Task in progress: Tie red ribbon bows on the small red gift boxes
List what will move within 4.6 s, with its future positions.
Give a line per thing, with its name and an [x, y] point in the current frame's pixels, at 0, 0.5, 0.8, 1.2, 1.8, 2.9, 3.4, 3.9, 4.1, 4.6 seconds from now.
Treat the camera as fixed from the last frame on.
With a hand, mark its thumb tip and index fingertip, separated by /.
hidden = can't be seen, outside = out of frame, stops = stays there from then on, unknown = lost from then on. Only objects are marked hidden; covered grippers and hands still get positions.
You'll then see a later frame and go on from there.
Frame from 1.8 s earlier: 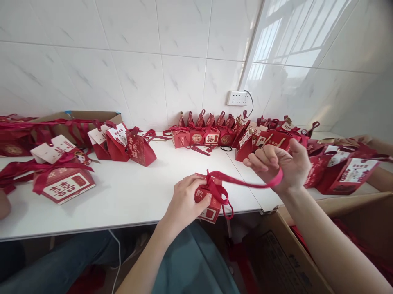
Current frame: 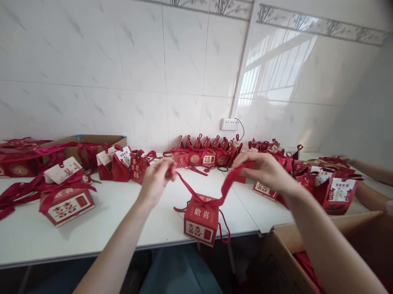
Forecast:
red satin ribbon: [205, 202] [201, 208] [200, 211] [199, 209] [198, 208] [197, 210] [200, 211] [204, 210] [206, 208] [204, 206]
left hand: [172, 162]/[173, 167] [193, 206]/[189, 208] [192, 212]/[183, 220] [183, 210]/[178, 214] [186, 206]/[182, 213] [185, 203]/[174, 214] [185, 205]/[176, 219] [189, 205]/[182, 218] [194, 206]/[187, 220] [195, 206]/[193, 213]
right hand: [237, 172]/[235, 172] [209, 213]/[220, 222] [210, 211]/[220, 220] [213, 211]/[217, 216] [212, 202]/[216, 213] [214, 213]/[217, 217] [218, 213]/[225, 214] [218, 210]/[224, 217] [215, 203]/[211, 208] [207, 201]/[203, 204]

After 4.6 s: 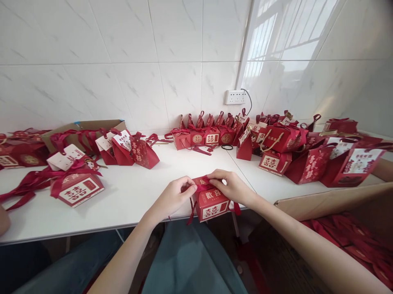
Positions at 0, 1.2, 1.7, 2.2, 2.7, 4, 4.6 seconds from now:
left hand: [197, 185]/[195, 191] [209, 187]/[209, 184] [208, 184]/[211, 186] [207, 174]/[212, 181] [207, 174]/[212, 182] [207, 175]/[212, 177] [209, 175]/[212, 175]
right hand: [209, 180]/[205, 182] [209, 177]/[214, 175] [211, 178]/[215, 180] [213, 183]/[211, 183] [213, 180]/[214, 183] stops

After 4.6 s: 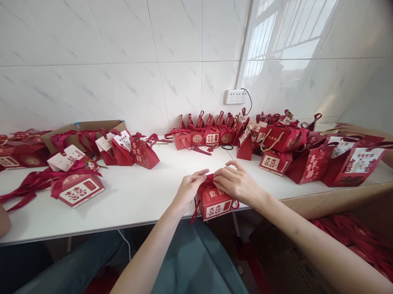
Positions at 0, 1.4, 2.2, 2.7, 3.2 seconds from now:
small red gift box with cord handles: [214, 200] [210, 195] [194, 199] [200, 204] [204, 203]
red satin ribbon: [209, 180] [205, 184] [192, 187] [200, 193] [202, 193]
left hand: [209, 175]/[212, 175] [200, 185]/[200, 189] [179, 189]/[179, 195] [188, 190]/[184, 199] [192, 193]/[198, 195]
right hand: [216, 179]/[216, 183] [209, 183]/[220, 192] [200, 191]/[206, 195] [216, 185]/[221, 201] [215, 182]/[215, 191]

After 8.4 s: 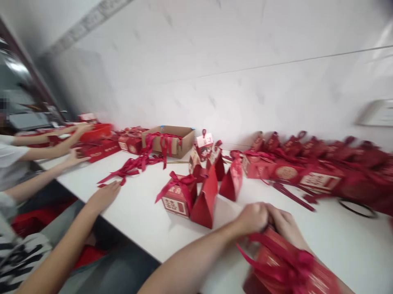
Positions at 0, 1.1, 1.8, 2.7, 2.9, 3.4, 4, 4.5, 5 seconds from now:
small red gift box with cord handles: [289, 270] outside [266, 271] outside [268, 293] outside outside [257, 289] [258, 288]
red satin ribbon: [294, 268] [307, 290] [272, 270] outside outside outside outside outside outside
left hand: [265, 206]/[274, 217] outside/[281, 293] [277, 267]/[283, 265] [272, 283]/[264, 282] [272, 282]/[264, 282] [278, 293]/[268, 292] [251, 263]/[241, 250] [243, 263]/[232, 280] [237, 261]/[230, 280]
right hand: [265, 203]/[272, 225] outside outside outside outside outside outside [291, 288]/outside outside

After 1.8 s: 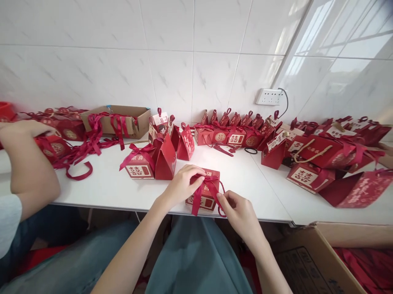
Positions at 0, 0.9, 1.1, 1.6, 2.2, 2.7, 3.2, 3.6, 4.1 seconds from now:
small red gift box with cord handles: [204, 189] [204, 199] [205, 198] [210, 199] [202, 200] stops
red satin ribbon: [204, 184] [200, 197] [200, 197] [201, 198] [196, 195] [196, 194] [198, 194] stops
left hand: [203, 176]/[206, 176] [202, 185]/[198, 187] [202, 185]/[198, 187] [204, 188]/[200, 190] [190, 178]/[187, 177] [187, 182]/[182, 192] [184, 183]/[181, 193] [186, 182]/[183, 190] [188, 183]/[188, 188]
right hand: [218, 192]/[223, 208] [201, 209]/[202, 227] [205, 210]/[206, 229] [208, 218]/[215, 240] [231, 184]/[229, 197] [208, 181]/[212, 192] [215, 181]/[215, 192] [219, 181]/[220, 190] [218, 192]/[217, 196]

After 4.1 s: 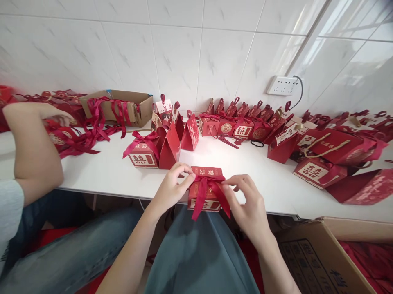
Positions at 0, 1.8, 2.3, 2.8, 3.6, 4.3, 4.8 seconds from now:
small red gift box with cord handles: [206, 189] [206, 189] [207, 188] [206, 188] [206, 189] [208, 190] [213, 186]
red satin ribbon: [206, 183] [205, 183] [206, 183] [206, 182] [205, 184] [207, 182] [220, 193]
left hand: [194, 174]/[194, 178] [193, 176]/[193, 178] [193, 176]/[192, 177] [192, 172]/[188, 171] [194, 173]/[187, 185] [197, 176]/[194, 181] [217, 199]/[220, 202]

